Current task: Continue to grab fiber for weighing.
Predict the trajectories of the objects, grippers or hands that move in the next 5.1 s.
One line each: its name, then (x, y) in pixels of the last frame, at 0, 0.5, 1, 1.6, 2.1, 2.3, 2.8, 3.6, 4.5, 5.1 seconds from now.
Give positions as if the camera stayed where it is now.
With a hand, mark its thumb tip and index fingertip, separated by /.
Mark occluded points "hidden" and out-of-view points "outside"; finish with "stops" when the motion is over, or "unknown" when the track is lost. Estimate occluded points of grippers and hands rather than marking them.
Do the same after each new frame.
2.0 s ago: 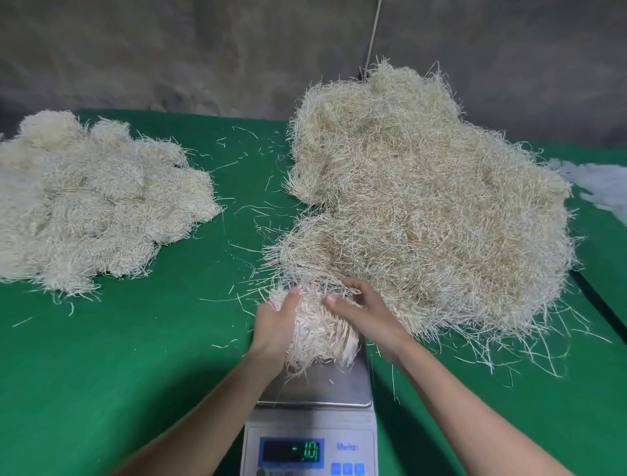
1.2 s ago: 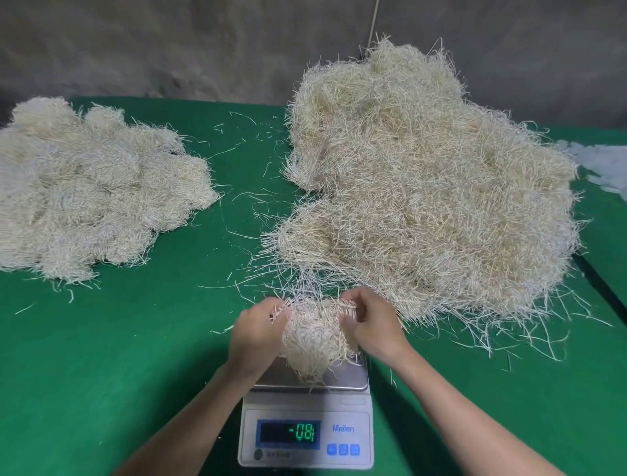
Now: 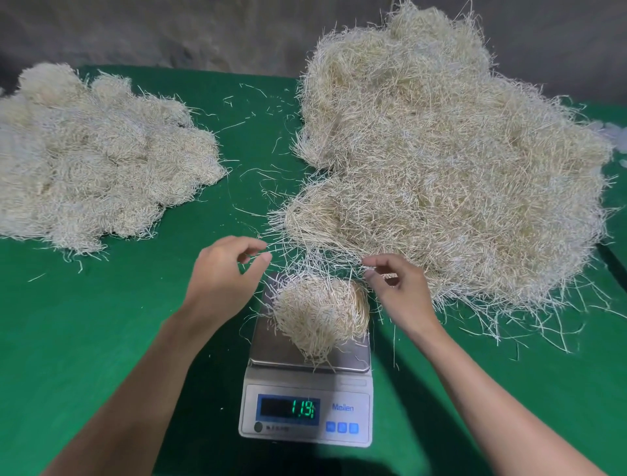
small ball of pale fiber: (317, 314) (317, 314) (317, 314) (291, 301) (308, 228) (339, 237) (330, 221) (324, 205) (347, 222) (338, 203)
left hand: (266, 251)/(266, 243) (269, 255)/(271, 251) (269, 259)/(272, 257) (245, 271)/(247, 287) (304, 202)/(321, 212) (330, 195)/(347, 202) (306, 149)/(330, 176) (303, 184)/(316, 187) (257, 154)/(283, 143) (326, 161)/(341, 176)
right hand: (366, 271)/(360, 261) (362, 274)/(356, 265) (356, 277)/(357, 257) (298, 319)/(302, 276) (289, 248)/(311, 181) (337, 174)/(346, 137) (332, 189)/(324, 172) (313, 190)/(317, 198) (373, 195)/(361, 189) (343, 183)/(342, 193)

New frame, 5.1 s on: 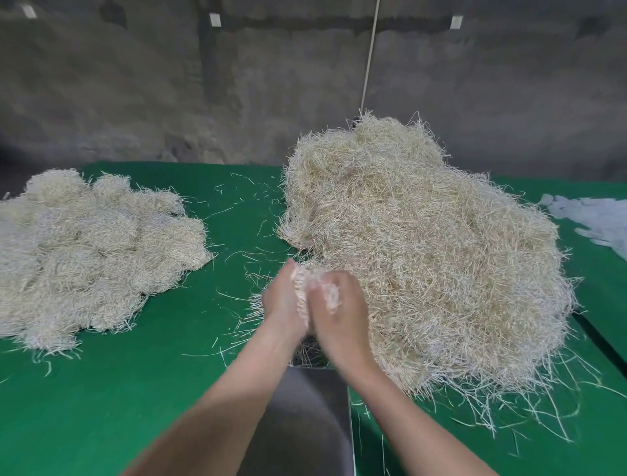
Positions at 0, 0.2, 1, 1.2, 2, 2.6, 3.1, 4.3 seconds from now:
small ball of pale fiber: (308, 297) (337, 310) (328, 320) (331, 305) (319, 321) (339, 286) (312, 309) (325, 319)
left hand: (296, 257)/(311, 269) (321, 271)/(335, 283) (322, 273)/(317, 269) (319, 262)/(330, 277) (309, 254)/(321, 272) (308, 251)/(323, 262) (301, 264)/(318, 277) (307, 276)/(309, 303)
right hand: (309, 281)/(310, 289) (349, 246)/(343, 279) (317, 268)/(312, 261) (350, 259)/(343, 253) (328, 275)/(321, 299) (368, 238)/(358, 246) (327, 286)/(314, 301) (339, 289)/(325, 297)

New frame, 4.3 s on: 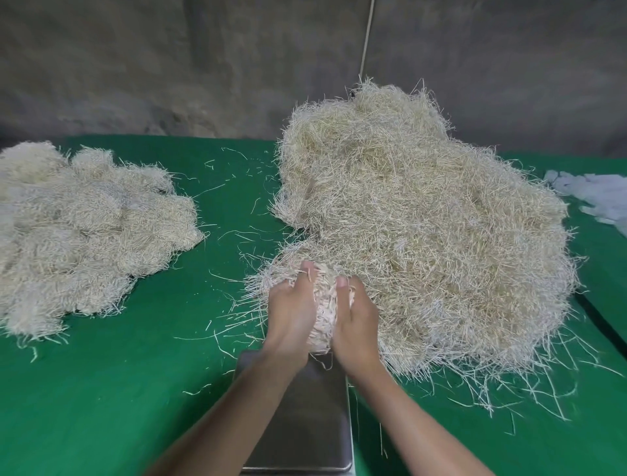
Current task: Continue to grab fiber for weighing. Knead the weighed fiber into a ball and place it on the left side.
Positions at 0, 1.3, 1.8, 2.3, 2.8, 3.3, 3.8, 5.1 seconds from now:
small ball of pale fiber: (323, 309) (183, 281) (149, 282) (147, 278) (143, 288) stops
loose bunch of pale fiber: hidden hidden hidden hidden hidden hidden (388, 240) (389, 185)
left hand: (304, 261)/(306, 290) (188, 293)/(166, 270) (151, 282)/(142, 274) (180, 297)/(189, 276) (217, 304)/(221, 296) (339, 284)/(323, 254) (379, 222)/(368, 209) (430, 180)/(386, 171)
right hand: (338, 276)/(323, 283) (223, 277)/(235, 259) (247, 331)/(243, 313) (249, 338)/(247, 321) (261, 322)/(264, 310) (394, 272)/(396, 240) (412, 252)/(421, 232) (422, 262)/(418, 258)

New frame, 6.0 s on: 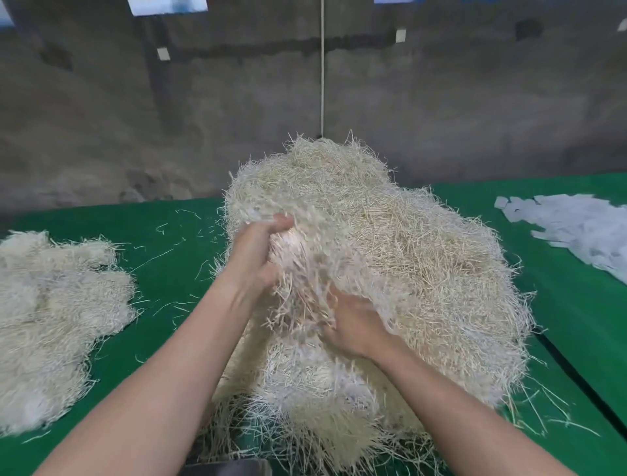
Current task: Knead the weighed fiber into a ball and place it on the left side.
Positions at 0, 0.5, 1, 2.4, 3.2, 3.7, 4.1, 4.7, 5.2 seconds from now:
loose bunch of pale fiber: (299, 257) (293, 263) (328, 250) (343, 228) (359, 238) (324, 213) (283, 208) (254, 212) (279, 232)
left hand: (304, 224)/(294, 215) (290, 228)/(252, 223) (299, 247)/(258, 221) (314, 242)/(319, 240) (314, 265)/(298, 217) (306, 230)/(304, 232) (305, 194)/(294, 190) (277, 203)/(271, 207) (288, 253)/(295, 252)
right hand: (317, 322)/(318, 285) (341, 332)/(345, 306) (360, 270)/(363, 262) (331, 285)/(336, 250) (352, 219)/(352, 219) (328, 237)/(339, 204) (340, 226)/(358, 194) (371, 312)/(371, 279) (348, 256)/(337, 240)

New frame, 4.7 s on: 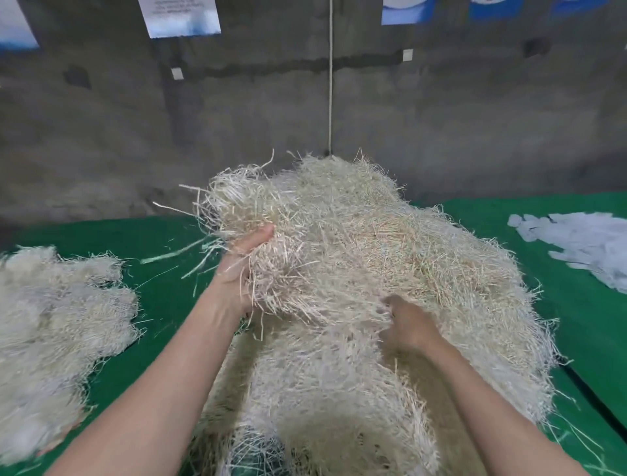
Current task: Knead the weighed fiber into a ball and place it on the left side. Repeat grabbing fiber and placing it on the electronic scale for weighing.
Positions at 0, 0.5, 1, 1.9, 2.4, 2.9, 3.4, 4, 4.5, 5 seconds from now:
loose bunch of pale fiber: (260, 236) (283, 255) (257, 259) (258, 266) (274, 274) (117, 346) (33, 455) (47, 437) outside outside
left hand: (284, 227)/(277, 230) (295, 280)/(302, 278) (230, 272)/(237, 261) (237, 279)/(249, 291) (283, 295)/(272, 232) (47, 312)/(125, 323) (69, 404)/(78, 399) (67, 369)/(33, 358) outside outside
right hand: (381, 340)/(381, 303) (357, 280)/(345, 263) (359, 286)/(362, 261) (336, 279)/(329, 272) (263, 230)/(308, 236) (173, 257)/(231, 255) outside/(123, 331) outside/(164, 379) outside/(235, 457) outside

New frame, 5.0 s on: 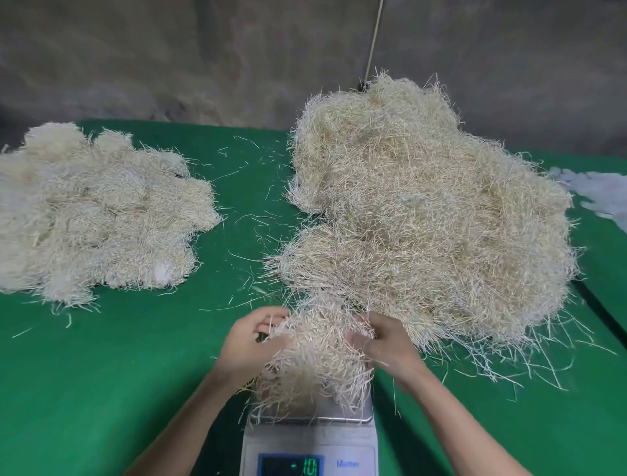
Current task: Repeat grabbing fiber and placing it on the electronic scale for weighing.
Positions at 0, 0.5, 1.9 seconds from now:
left hand: (288, 339)/(291, 309) (272, 330)/(268, 310) (277, 295)/(283, 283)
right hand: (341, 333)/(349, 313) (355, 319)/(357, 303) (382, 296)/(360, 286)

